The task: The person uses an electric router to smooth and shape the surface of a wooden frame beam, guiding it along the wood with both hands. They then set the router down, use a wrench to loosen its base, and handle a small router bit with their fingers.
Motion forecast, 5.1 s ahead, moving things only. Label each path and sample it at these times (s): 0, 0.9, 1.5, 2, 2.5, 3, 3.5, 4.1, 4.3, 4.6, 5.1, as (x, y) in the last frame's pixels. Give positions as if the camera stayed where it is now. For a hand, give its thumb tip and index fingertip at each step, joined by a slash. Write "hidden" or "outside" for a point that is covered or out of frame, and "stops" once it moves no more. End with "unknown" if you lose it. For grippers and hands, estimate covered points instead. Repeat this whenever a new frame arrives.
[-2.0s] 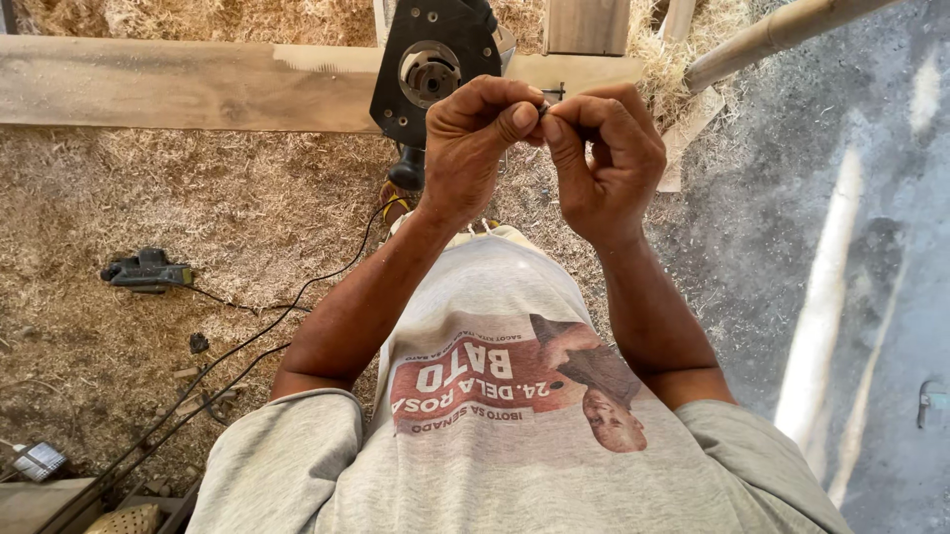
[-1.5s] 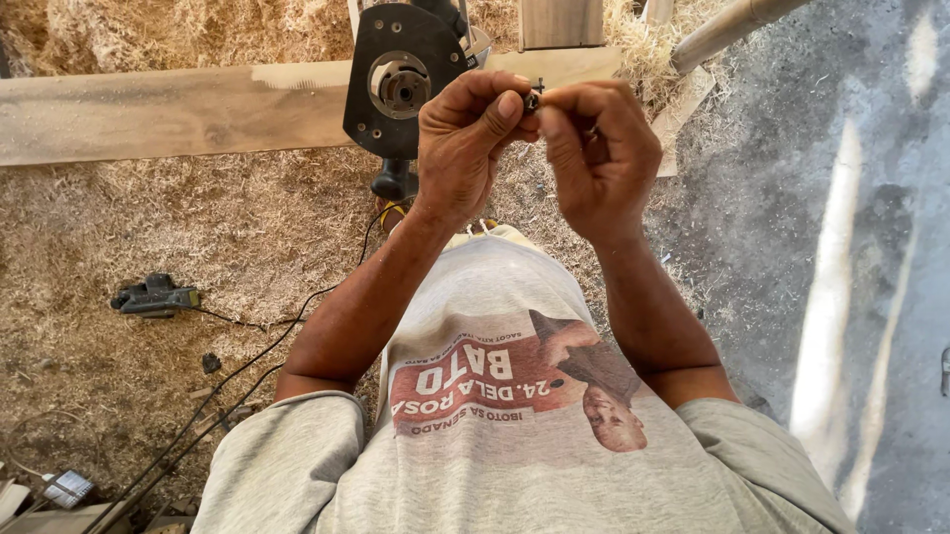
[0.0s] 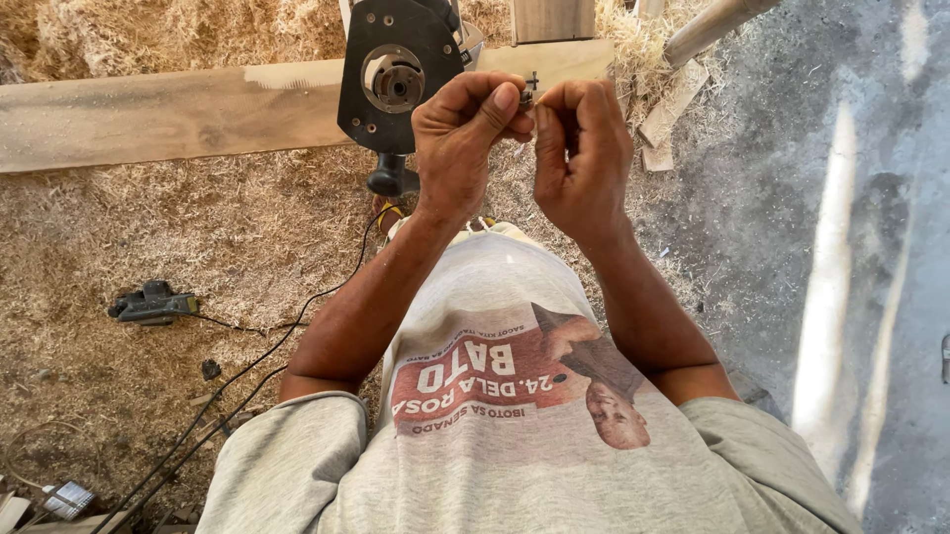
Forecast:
small dark metal collet sleeve: (527, 96) (541, 104) (547, 112) (539, 107) (548, 117) (532, 104) (526, 102) (545, 119) (546, 119) (532, 103) (528, 92)
left hand: (503, 94)/(515, 83) (533, 112)/(537, 86) (537, 109)/(543, 89) (528, 109)/(532, 86) (537, 120)/(546, 98) (522, 110)/(527, 87) (505, 103)/(526, 84) (531, 123)/(540, 100) (531, 125)/(539, 100) (516, 110)/(524, 83) (499, 100)/(522, 86)
right hand: (544, 102)/(548, 106) (564, 108)/(564, 105) (586, 96)/(575, 102) (563, 113)/(566, 100) (569, 112)/(570, 113) (601, 102)/(599, 95) (580, 113)/(579, 104) (571, 114)/(573, 113) (575, 118)/(577, 121) (568, 134)/(566, 137) (573, 119)/(573, 114)

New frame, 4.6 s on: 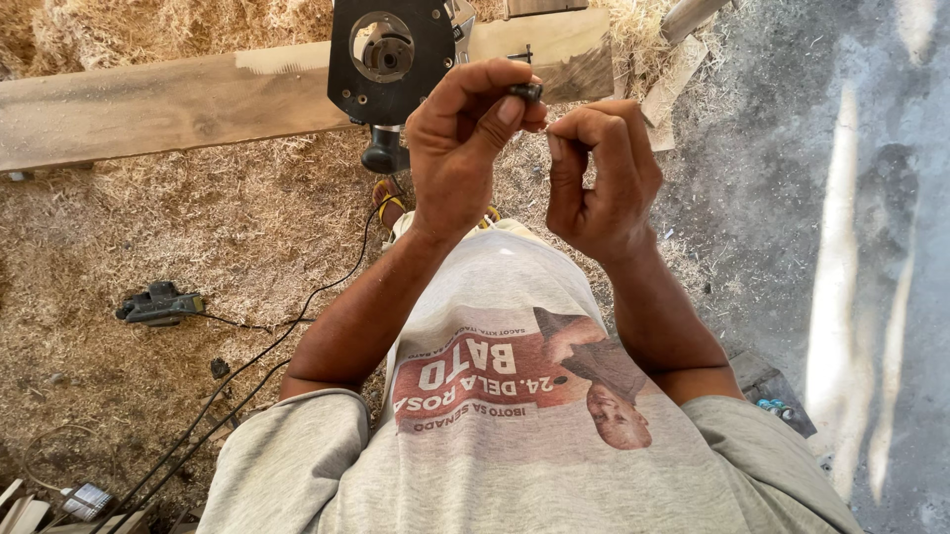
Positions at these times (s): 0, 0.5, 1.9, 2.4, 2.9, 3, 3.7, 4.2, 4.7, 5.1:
small dark metal collet sleeve: (527, 92) (523, 81) (547, 94) (558, 98) (556, 97) (552, 90) (532, 106) (510, 93) (494, 130) (508, 104)
small metal router bit: (522, 55) (522, 55) (522, 55) (522, 55) (522, 55) (522, 55) (522, 55) (522, 55) (522, 55) (516, 27)
left hand: (510, 100)/(518, 72) (493, 89)/(516, 75) (530, 108)/(540, 95) (543, 119)/(546, 99) (546, 120)/(547, 103) (540, 112)/(544, 98) (513, 106)/(537, 86) (502, 101)/(504, 92) (485, 127)/(485, 132) (466, 133)/(469, 137)
right hand: (564, 124)/(563, 127) (569, 108)/(569, 103) (579, 95)/(581, 89) (567, 106)/(576, 92) (599, 91)/(585, 83) (606, 89)/(589, 80) (550, 121)/(555, 104) (568, 63)/(565, 55) (522, 65)/(525, 39) (513, 49)/(517, 36)

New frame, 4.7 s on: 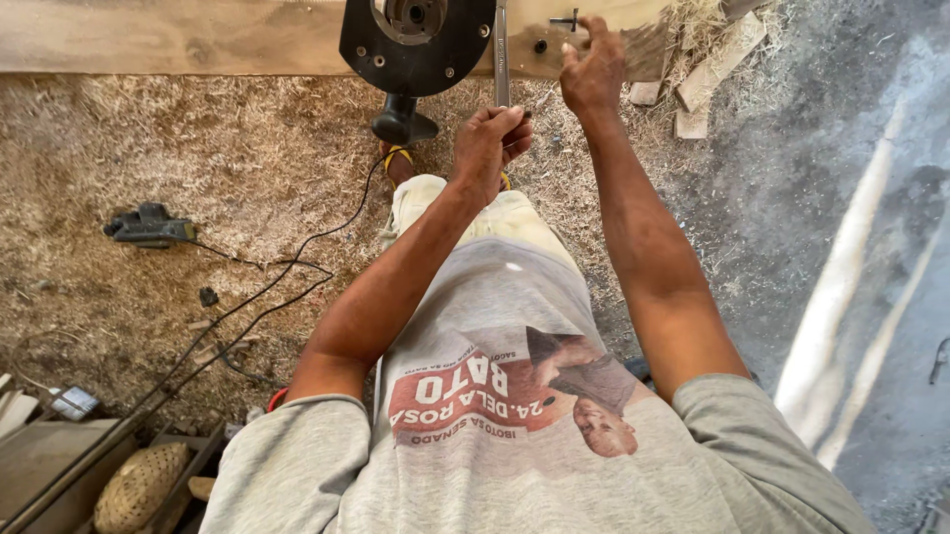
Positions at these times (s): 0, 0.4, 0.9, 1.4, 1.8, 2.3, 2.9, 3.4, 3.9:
small dark metal collet sleeve: (525, 114) (547, 96) (589, 60) (678, 127) (665, 182) (652, 200) (644, 214) (648, 187) (652, 188)
small metal router bit: (567, 21) (571, 26) (655, 109) (723, 218) (688, 267) (663, 275) (648, 277) (696, 270) (697, 234)
left hand: (516, 110)/(515, 115) (495, 114)/(498, 118) (572, 54)/(586, 54) (667, 113)/(689, 114) (666, 180)/(667, 165) (647, 219)/(659, 203) (636, 233)/(652, 215) (630, 197)/(657, 172) (633, 203)/(660, 162)
right hand: (566, 43)/(576, 13) (559, 21)/(567, 7) (605, 129)/(627, 105) (646, 199)/(676, 161) (627, 230)/(663, 201) (643, 253)/(682, 220) (631, 264)/(672, 230) (619, 250)/(717, 219) (666, 233)/(713, 203)

